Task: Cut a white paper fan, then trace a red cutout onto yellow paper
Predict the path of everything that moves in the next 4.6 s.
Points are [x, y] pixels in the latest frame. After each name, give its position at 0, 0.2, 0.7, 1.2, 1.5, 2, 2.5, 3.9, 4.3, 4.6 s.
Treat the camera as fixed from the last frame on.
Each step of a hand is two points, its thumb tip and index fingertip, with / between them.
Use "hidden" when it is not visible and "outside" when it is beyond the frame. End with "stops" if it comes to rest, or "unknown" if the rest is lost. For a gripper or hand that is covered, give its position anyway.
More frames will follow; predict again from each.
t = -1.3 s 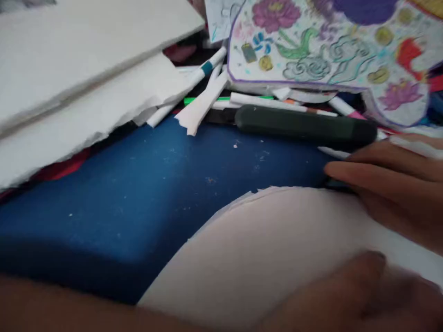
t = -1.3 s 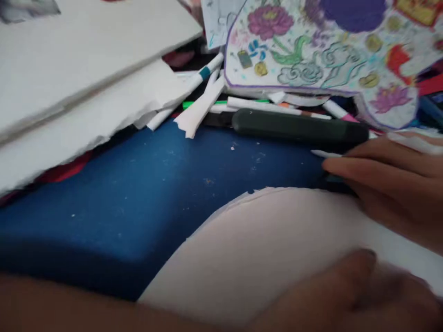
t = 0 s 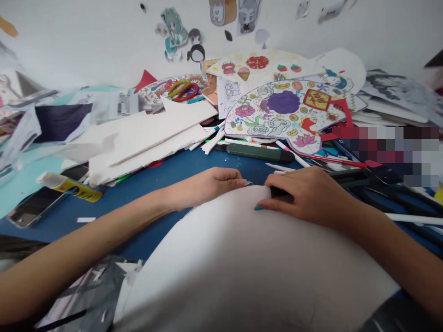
white fan-shaped foam board: [260, 272] [261, 271] [261, 265] [262, 263] [259, 266] [260, 264] [262, 263] [264, 261] stops
dark green utility knife: [284, 194] [282, 194] [283, 192] [287, 192] [286, 194] [288, 191] [288, 190] [289, 191] [288, 189] [293, 187]
small white paper scrap: [246, 183] [243, 184] [224, 191] [225, 189] [226, 185] [229, 178] hidden hidden hidden hidden
left hand: [253, 181]/[240, 194] [243, 179]/[232, 194] [220, 185]/[215, 200] [224, 185]/[211, 201] [243, 186]/[224, 197] [237, 177]/[223, 190] [225, 187]/[214, 199] [215, 154]/[202, 175] [224, 190]/[211, 203] [225, 181]/[207, 200]
right hand: [256, 200]/[271, 195] [255, 201]/[270, 196] [256, 199]/[274, 197] [258, 199]/[276, 195] [260, 202]/[277, 198] [262, 201]/[277, 196] [262, 200]/[277, 194] [264, 199]/[281, 195] [262, 198]/[280, 195] [266, 197]/[282, 193]

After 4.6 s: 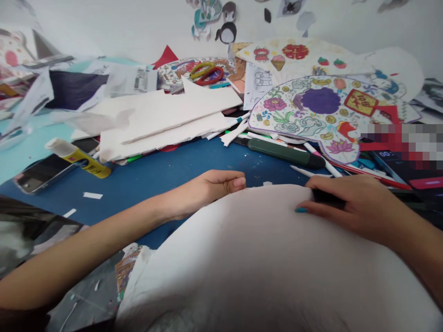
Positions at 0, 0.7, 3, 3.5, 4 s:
white fan-shaped foam board: [277, 267] [275, 266] [280, 311] [273, 323] [273, 323]
dark green utility knife: [329, 198] [323, 196] [322, 170] outside [419, 133]
left hand: [256, 179]/[229, 197] [239, 191]/[221, 206] unknown
right hand: [296, 204]/[307, 201] [292, 200]/[308, 201] [308, 173]/[300, 171] [430, 122]/[406, 118] [396, 132]/[382, 123]

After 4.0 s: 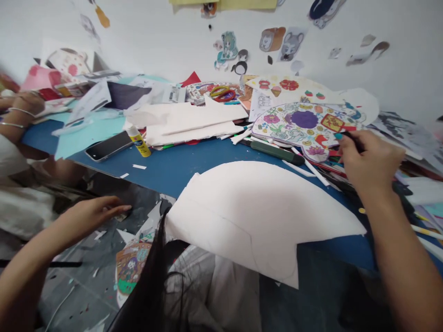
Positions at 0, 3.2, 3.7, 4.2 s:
white fan-shaped foam board: [260, 212] [260, 212] [256, 216] [249, 176]
dark green utility knife: [356, 141] outside hidden hidden
left hand: [122, 203]/[121, 205] [180, 162]/[190, 160] [263, 182]/[266, 164] [225, 141]/[224, 137]
right hand: [341, 139]/[340, 135] [314, 146]/[296, 144] unknown

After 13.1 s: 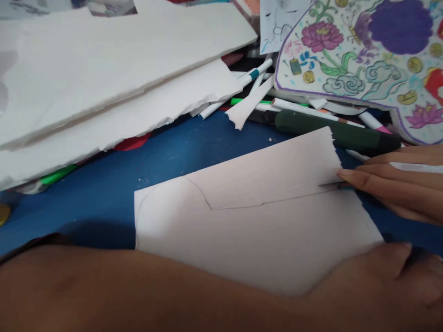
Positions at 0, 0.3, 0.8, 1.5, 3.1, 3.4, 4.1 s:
white fan-shaped foam board: hidden hidden hidden [233, 297] [184, 304] [187, 285] [316, 267]
dark green utility knife: [346, 185] [353, 180] [366, 170] [389, 152] outside stops

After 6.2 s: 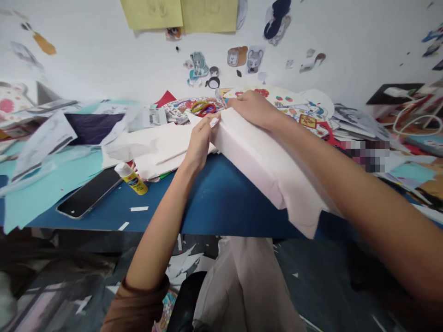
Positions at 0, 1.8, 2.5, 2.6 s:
white fan-shaped foam board: [267, 161] [241, 127] [268, 93] [255, 86]
dark green utility knife: [332, 184] [332, 184] [353, 183] [372, 191]
small white paper scrap: [215, 122] [161, 110] [176, 20] [170, 8]
left hand: [216, 112]/[216, 125] [173, 105]/[164, 102] outside outside

